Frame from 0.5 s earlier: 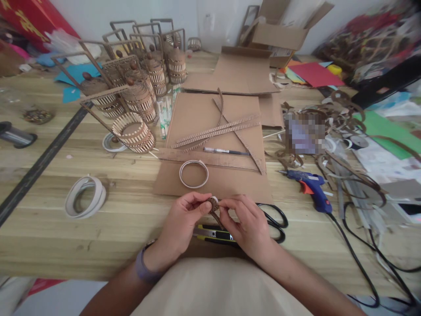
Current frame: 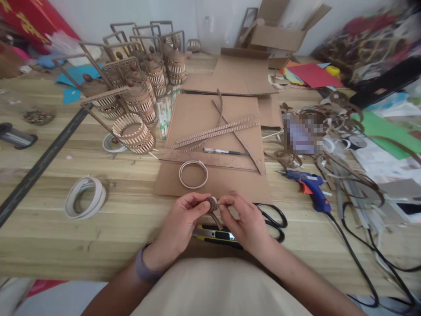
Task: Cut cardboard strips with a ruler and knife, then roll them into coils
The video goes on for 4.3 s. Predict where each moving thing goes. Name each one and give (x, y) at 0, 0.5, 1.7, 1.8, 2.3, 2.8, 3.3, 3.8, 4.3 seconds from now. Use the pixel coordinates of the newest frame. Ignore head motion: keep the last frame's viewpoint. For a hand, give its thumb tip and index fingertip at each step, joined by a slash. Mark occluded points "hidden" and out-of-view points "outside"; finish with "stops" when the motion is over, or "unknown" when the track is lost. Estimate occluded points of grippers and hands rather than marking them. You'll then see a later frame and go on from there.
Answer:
small rolled cardboard coil: (212, 205) (213, 204) (215, 208) (214, 207) (213, 208) (215, 208) (201, 198) (203, 197) (206, 198)
small white tape backing strip: (215, 201) (215, 203) (218, 207) (216, 206) (223, 199) (229, 193) (235, 188) (233, 196) hidden
left hand: (215, 203)/(211, 197) (207, 206)/(210, 210) (209, 211)/(215, 220) (208, 210)/(214, 219) (210, 211)/(214, 220) (208, 211)/(214, 219) (198, 199)/(188, 203) (202, 194)/(192, 199) (205, 196)/(199, 197)
right hand: (223, 203)/(219, 209) (221, 202)/(218, 208) (223, 202)/(219, 212) (223, 202)/(218, 209) (223, 205)/(219, 211) (225, 206)/(223, 213) (240, 186)/(240, 190) (250, 186)/(240, 184) (218, 222)/(216, 224)

